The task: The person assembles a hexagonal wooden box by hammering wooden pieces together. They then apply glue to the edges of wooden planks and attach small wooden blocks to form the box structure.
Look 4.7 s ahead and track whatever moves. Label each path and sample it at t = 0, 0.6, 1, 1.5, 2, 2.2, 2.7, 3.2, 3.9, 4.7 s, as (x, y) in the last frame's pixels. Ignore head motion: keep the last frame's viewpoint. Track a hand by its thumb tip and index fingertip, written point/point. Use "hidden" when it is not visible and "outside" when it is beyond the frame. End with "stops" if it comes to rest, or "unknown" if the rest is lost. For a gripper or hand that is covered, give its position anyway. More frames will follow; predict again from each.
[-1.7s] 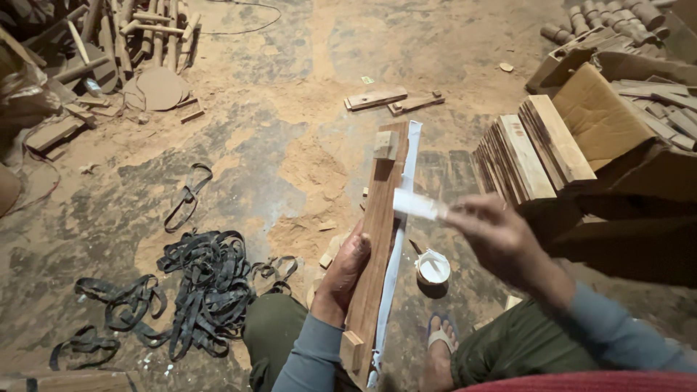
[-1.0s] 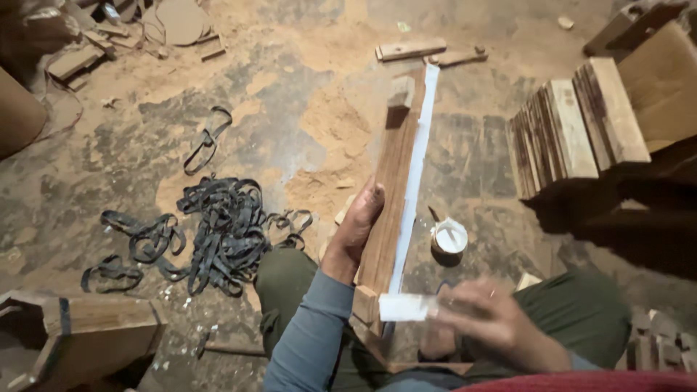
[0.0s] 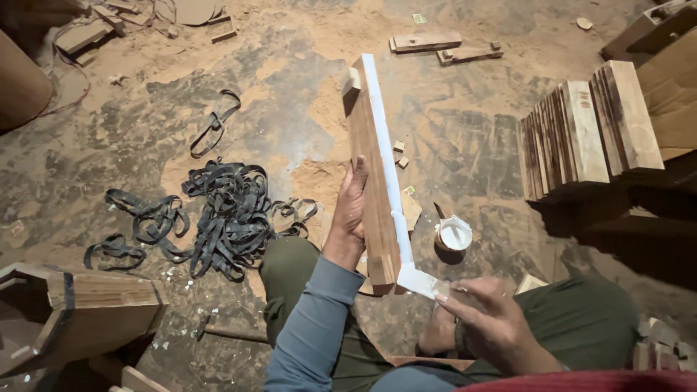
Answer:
dark wooden plank with two blocks: (378, 180) (380, 178) (389, 187) (402, 195) (414, 208) (418, 211) (421, 213) (415, 211) (413, 210) (402, 191)
flat glue spreader stick: (427, 286) (430, 294) (426, 256) (422, 244) (508, 88) (506, 100) (485, 125) (475, 132) (539, 55) (435, 234)
left hand: (362, 159)/(377, 149) (364, 159)/(387, 155) (375, 167)/(397, 166) (387, 175)/(408, 164) (402, 189)/(423, 169) (405, 192)/(426, 169) (412, 197)/(427, 170) (403, 197)/(427, 169) (400, 195)/(424, 170) (386, 178)/(407, 163)
right hand: (461, 308)/(444, 296) (471, 315)/(458, 308) (458, 278)/(454, 267) (458, 262)/(444, 252) (532, 122)/(520, 107) (552, 139)/(533, 127) (539, 156)/(510, 144) (501, 157)/(495, 151) (544, 87)/(543, 75) (466, 261)/(458, 249)

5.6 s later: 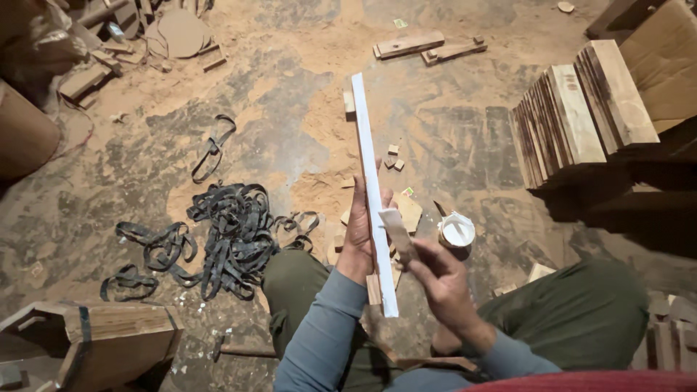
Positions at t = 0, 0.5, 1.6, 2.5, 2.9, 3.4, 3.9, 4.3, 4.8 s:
dark wooden plank with two blocks: (370, 196) (365, 192) (338, 201) (394, 184) (432, 194) (432, 204) (426, 209) (415, 215) (404, 230)
flat glue spreader stick: (397, 234) (397, 228) (462, 231) (456, 225) stops
left hand: (355, 179)/(378, 159) (348, 173)/(373, 156) (329, 196)/(326, 183) (403, 196)/(381, 177) (423, 219)/(414, 191) (376, 202)/(365, 201) (389, 219)/(386, 217) (401, 224)/(397, 224) (399, 229)/(395, 226)
right hand: (413, 266)/(410, 244) (423, 260)/(420, 244) (453, 229)/(457, 228) (498, 152)/(510, 159) (465, 154)/(475, 114) (456, 193)/(459, 177) (440, 193)/(451, 179) (411, 199)/(419, 183) (399, 205)/(411, 193)

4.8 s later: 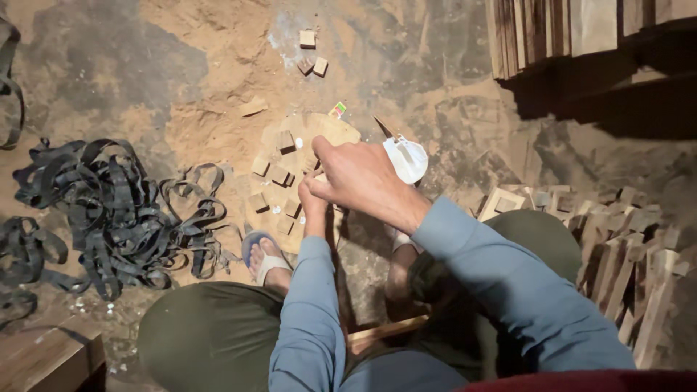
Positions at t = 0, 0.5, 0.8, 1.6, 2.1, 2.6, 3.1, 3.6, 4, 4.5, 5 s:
dark wooden plank with two blocks: (332, 187) (332, 175) (339, 173) (331, 170) (327, 160) (319, 162) (324, 164) (323, 171) (322, 174) (325, 169) (322, 159)
pale plain wooden plank: (594, 20) (594, 20) (594, 20) (594, 20) (594, 20) (594, 20) (594, 20) (594, 20) outside outside outside
left hand: (329, 168)/(323, 161) (322, 170)/(321, 159) (331, 165)/(323, 164) (321, 144)/(321, 142) (307, 132)/(323, 129) (300, 144)/(304, 130) (319, 153)/(313, 141) (320, 168)/(301, 144) (323, 172)/(300, 144) (329, 171)/(302, 140) (327, 146)/(306, 120)
right hand: (311, 182)/(329, 155) (318, 182)/(339, 162) (330, 168)/(344, 157) (324, 157)/(334, 137) (331, 154)/(342, 106) (426, 112)/(440, 84) (482, 63)/(495, 56) (544, 50)/(586, 36) (550, 41)/(596, 26) (555, 32)/(554, 32) (630, 44)/(679, 28)

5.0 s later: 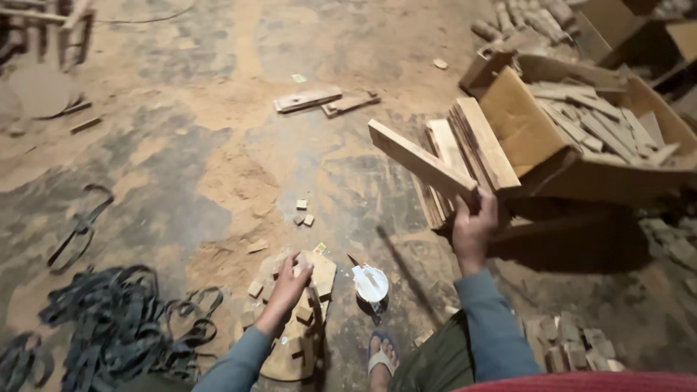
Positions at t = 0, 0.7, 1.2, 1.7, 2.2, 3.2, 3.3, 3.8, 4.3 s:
dark wooden plank with two blocks: (308, 278) (312, 289) (320, 283) (324, 276) (325, 278) (321, 269) (318, 270) (321, 284) (319, 287)
pale plain wooden plank: (423, 161) (336, 365) (320, 378) (306, 350) (301, 327) (315, 301) (316, 302) (323, 305) (326, 304)
left hand: (312, 266)/(299, 251) (330, 265)/(313, 250) (328, 264)/(325, 255) (326, 269)/(331, 257) (327, 273)/(330, 258) (310, 283)/(312, 265) (309, 284)/(306, 264) (328, 314)/(313, 298) (323, 313)/(316, 296)
right hand: (459, 195)/(474, 188) (359, 346)/(356, 332) (363, 363)/(349, 359) (359, 334)/(342, 333) (336, 316)/(326, 313) (340, 271)/(316, 253) (335, 276)/(308, 256) (331, 295)/(308, 281) (322, 299)/(303, 284)

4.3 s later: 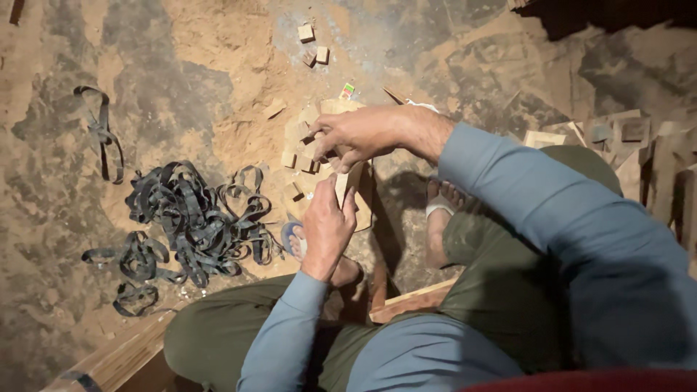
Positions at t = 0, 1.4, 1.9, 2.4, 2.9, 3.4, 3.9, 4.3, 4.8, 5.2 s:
dark wooden plank with two blocks: (340, 159) (338, 148) stops
streaked wooden plank with two blocks: hidden hidden hidden hidden (605, 207) (605, 207) (645, 200) outside (385, 241) (337, 239)
left hand: (352, 190)/(337, 173) (350, 187)/(333, 170) (324, 177)/(322, 177) (321, 175)/(319, 176) (298, 173)/(303, 176) (275, 163)/(286, 164) (253, 158)/(259, 155) (324, 201)/(305, 172) (382, 260)/(375, 188) (331, 257)/(347, 186)
right hand: (346, 175)/(317, 161) (336, 159)/(310, 104) (350, 139)/(330, 83) (351, 132)/(335, 78) outside (561, 207)/(609, 179) (621, 203)/(634, 184) outside/(676, 176) (392, 296)/(404, 200) (369, 304)/(368, 197)

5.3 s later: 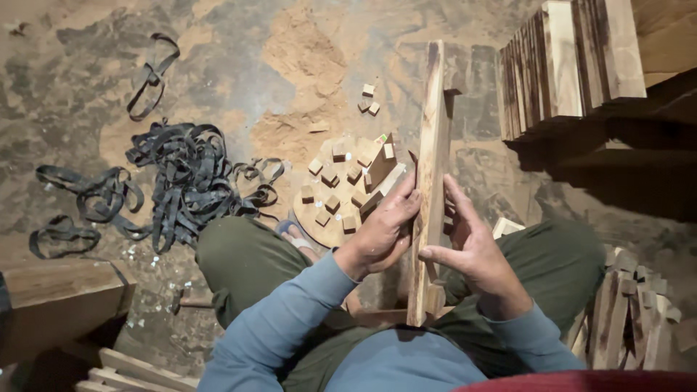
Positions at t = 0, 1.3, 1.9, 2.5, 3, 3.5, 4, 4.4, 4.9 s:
flat glue spreader stick: hidden (432, 178) (431, 185) (432, 181) (432, 184) (504, 121) (433, 153) (416, 263) (418, 234)
streaked wooden plank with two blocks: (430, 185) (328, 161) (331, 155) (337, 152) (357, 167) (400, 181) (395, 172) (384, 167) (384, 165)
left hand: (421, 192)/(434, 159) (322, 155)/(316, 140) (324, 146)/(321, 135) (332, 143)/(314, 120) (350, 151)/(357, 143) (397, 157)/(407, 136) (390, 153)/(404, 133) (374, 146)/(388, 124) (374, 150)/(389, 130)
right hand: (421, 253)/(443, 174) (424, 186)/(440, 181) (435, 205)/(439, 197) (428, 200)/(427, 199) (435, 193)/(431, 193) (507, 167)/(491, 148) (439, 196)/(446, 168) (452, 283)/(443, 263) (451, 244)/(434, 233)

